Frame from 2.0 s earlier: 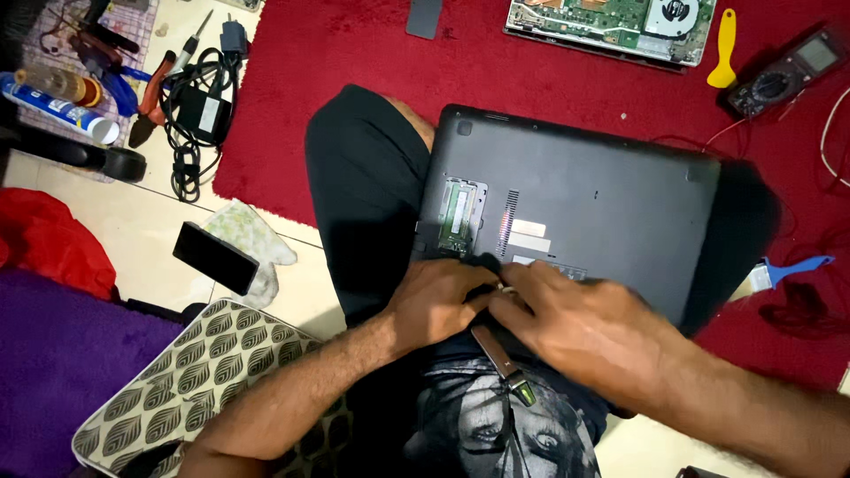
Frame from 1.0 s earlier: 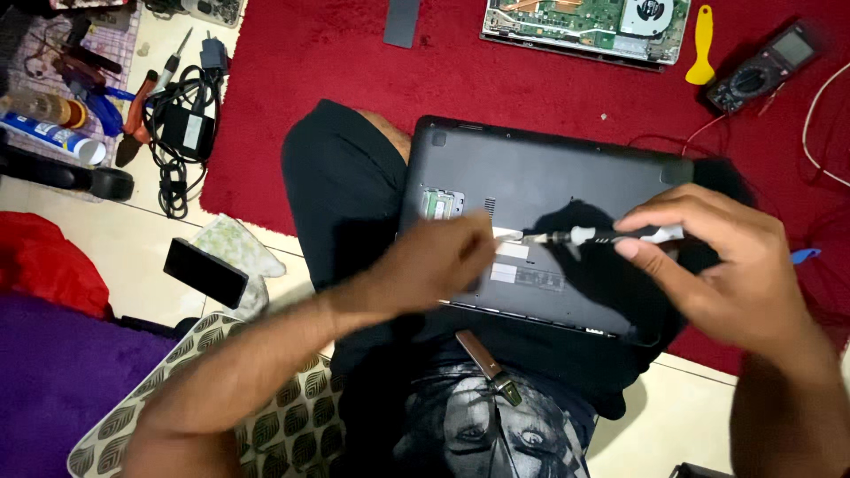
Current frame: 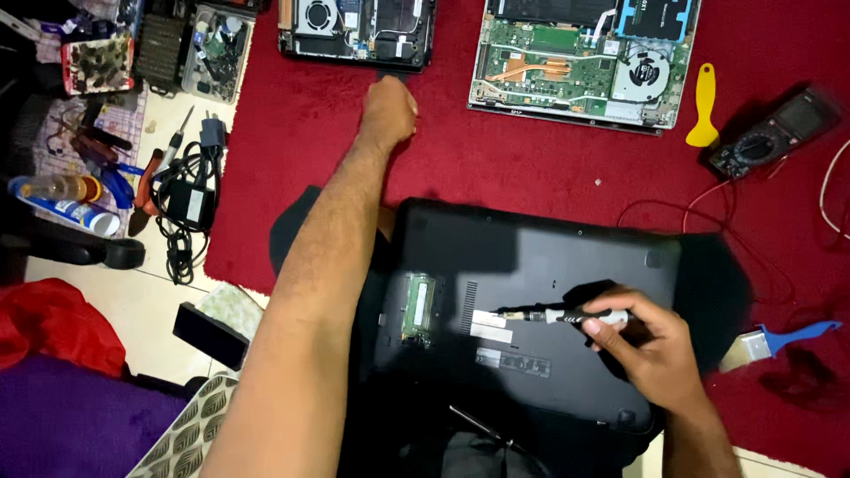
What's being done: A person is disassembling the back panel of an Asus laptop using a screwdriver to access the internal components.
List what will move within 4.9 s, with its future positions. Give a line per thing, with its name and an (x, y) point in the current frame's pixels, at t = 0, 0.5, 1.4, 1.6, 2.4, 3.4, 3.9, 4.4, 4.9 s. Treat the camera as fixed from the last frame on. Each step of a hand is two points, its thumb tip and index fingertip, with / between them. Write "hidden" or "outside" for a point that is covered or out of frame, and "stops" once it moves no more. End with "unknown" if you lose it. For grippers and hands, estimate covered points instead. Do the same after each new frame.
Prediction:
black Asus laptop: (525, 313) (525, 313) (525, 313) (525, 313) (525, 313) (528, 303) (542, 277) (543, 315) (561, 311)
black and white precision screwdriver: (564, 316) (568, 320) (568, 317) (569, 319) (597, 302) (578, 173) stops
left hand: (409, 116)/(414, 119) (422, 87)/(410, 98) (380, 135)/(372, 126) (376, 143)/(369, 134) (449, 107)/(426, 124) (446, 200)/(428, 171) (410, 201)/(389, 175) (391, 297)/(390, 263) (392, 333)/(387, 287)
right hand: (589, 326)/(589, 311) (590, 330)/(588, 314) (590, 329)/(588, 312) (591, 330)/(590, 311) (621, 312)/(628, 293) (616, 224)/(607, 217) (662, 270)/(688, 230) (652, 335)/(700, 309) (679, 384)/(714, 342)

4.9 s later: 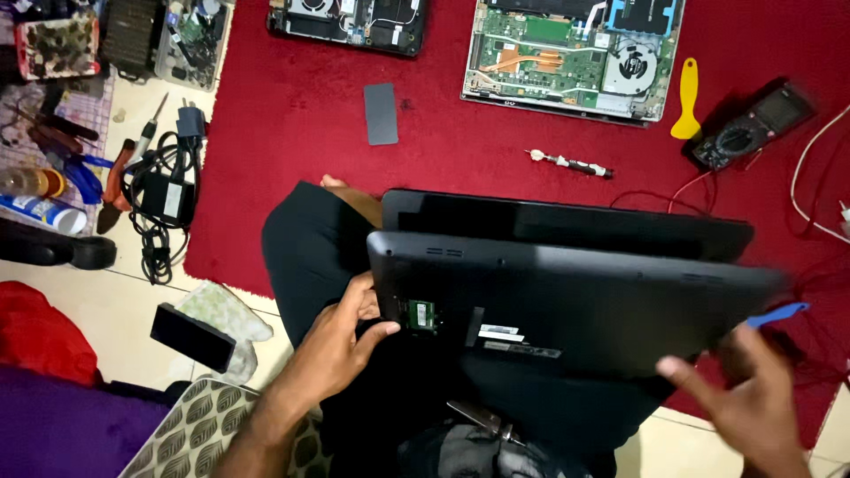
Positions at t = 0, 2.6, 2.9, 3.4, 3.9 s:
black Asus laptop: (558, 299) (562, 282) (566, 277) (542, 270) (546, 260)
left hand: (394, 326)/(388, 279) (368, 348)/(361, 344) (340, 361)/(342, 369) (354, 341)/(394, 331) (349, 344)/(384, 340)
right hand: (671, 365)/(703, 323) (819, 309)/(760, 285) (792, 316)/(744, 283) (789, 323)/(774, 301) (795, 328)/(790, 320)

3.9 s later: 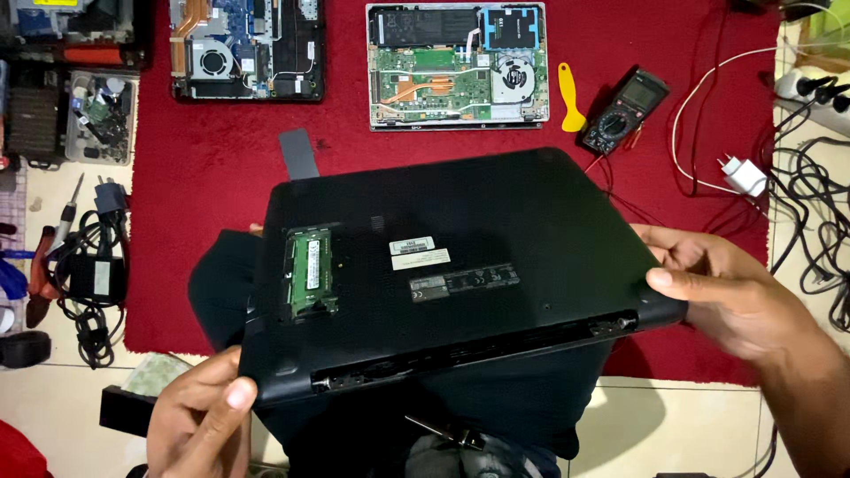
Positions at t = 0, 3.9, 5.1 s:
black Asus laptop: (452, 263) (432, 331) (426, 316)
left hand: (250, 380)/(296, 370) outside/(293, 461) (238, 385)/(256, 341)
right hand: (652, 278)/(650, 272) (590, 415)/(585, 434) (646, 426)/(652, 435)

